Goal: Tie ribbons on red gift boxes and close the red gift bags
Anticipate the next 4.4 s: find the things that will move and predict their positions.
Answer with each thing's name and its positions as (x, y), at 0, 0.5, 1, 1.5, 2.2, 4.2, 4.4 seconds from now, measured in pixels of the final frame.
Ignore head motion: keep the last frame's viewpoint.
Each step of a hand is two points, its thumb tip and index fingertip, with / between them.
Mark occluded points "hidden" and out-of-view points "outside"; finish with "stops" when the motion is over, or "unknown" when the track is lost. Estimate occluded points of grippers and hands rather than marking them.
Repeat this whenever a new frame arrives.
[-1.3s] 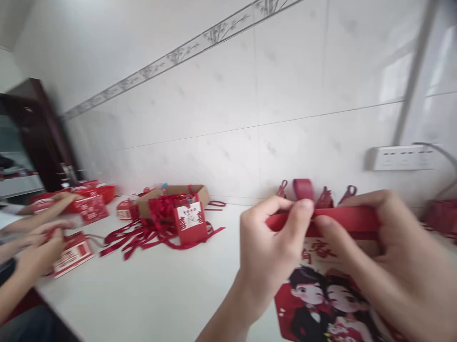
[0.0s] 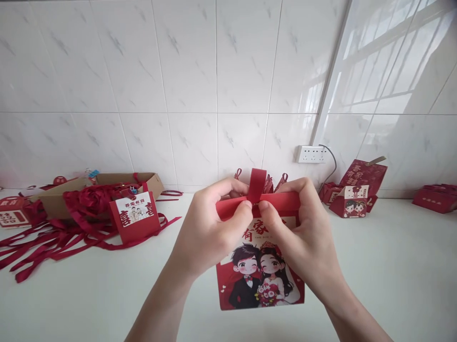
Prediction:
red gift bag with cartoon wedding couple: (260, 255) (273, 273) (285, 276) (288, 283) (285, 284) hidden hidden
left hand: (254, 201)/(255, 207) (263, 217)/(272, 219) (278, 208)/(281, 222) (270, 201)/(277, 220) (266, 202)/(271, 216) unknown
right hand: (263, 202)/(279, 203) (276, 199)/(279, 211) (281, 196)/(283, 211) (283, 210)/(279, 210) (279, 208)/(274, 208) unknown

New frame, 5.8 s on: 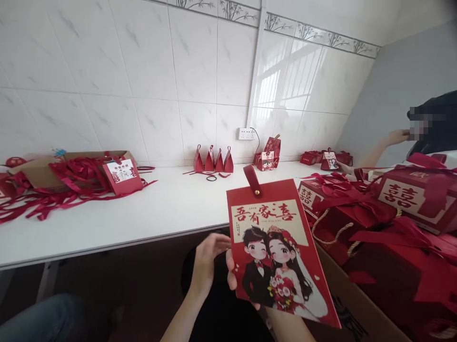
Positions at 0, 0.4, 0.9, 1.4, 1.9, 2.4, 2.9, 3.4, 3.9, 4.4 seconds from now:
red gift bag with cartoon wedding couple: hidden (247, 204) (258, 200) (268, 209) (269, 202) (266, 205) (297, 223) (316, 240) (339, 261) (338, 263)

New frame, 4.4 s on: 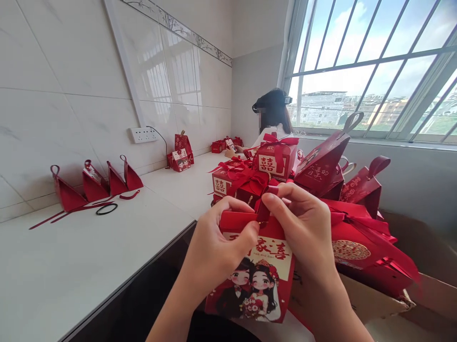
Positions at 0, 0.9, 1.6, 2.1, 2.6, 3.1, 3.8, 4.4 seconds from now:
red gift bag with cartoon wedding couple: (251, 268) (256, 262) (252, 271) (258, 279) (260, 278) (262, 280) (279, 305) outside
left hand: (257, 219)/(251, 218) (259, 217)/(251, 212) (239, 216)/(241, 223) (251, 223)/(257, 233) (251, 220)/(248, 227) (269, 235)/(263, 235) (277, 247)/(266, 257) (304, 230)/(306, 238)
right hand: (263, 195)/(270, 208) (265, 195)/(272, 207) (256, 218)/(255, 204) (263, 220)/(261, 208) (259, 218)/(260, 203) (261, 224)/(267, 234) (318, 309)/(293, 274) outside

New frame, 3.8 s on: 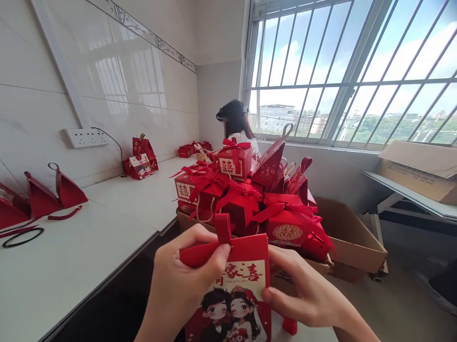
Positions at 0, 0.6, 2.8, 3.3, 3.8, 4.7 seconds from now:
red gift bag with cartoon wedding couple: (228, 294) (414, 222) (264, 147) (189, 145) (164, 161) (152, 162)
left hand: (226, 241)/(218, 253) (251, 222)/(255, 229) (266, 261)/(259, 265) (166, 182)/(155, 164) (170, 180)/(143, 162) (154, 177)/(143, 171)
right hand: (261, 288)/(244, 263) (447, 233)/(435, 226) (278, 142)/(278, 144) (198, 129)/(199, 133) (168, 150)/(175, 147) (159, 147)/(151, 130)

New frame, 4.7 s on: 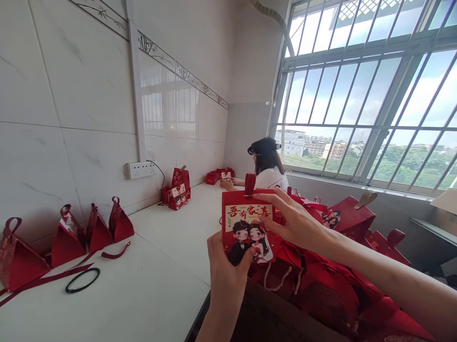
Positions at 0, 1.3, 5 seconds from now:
red gift bag with cartoon wedding couple: (248, 228) (266, 200) hidden
left hand: (246, 243)/(228, 230) (248, 253)/(254, 240) unknown
right hand: (261, 216)/(252, 197) (266, 184)/(267, 181) unknown

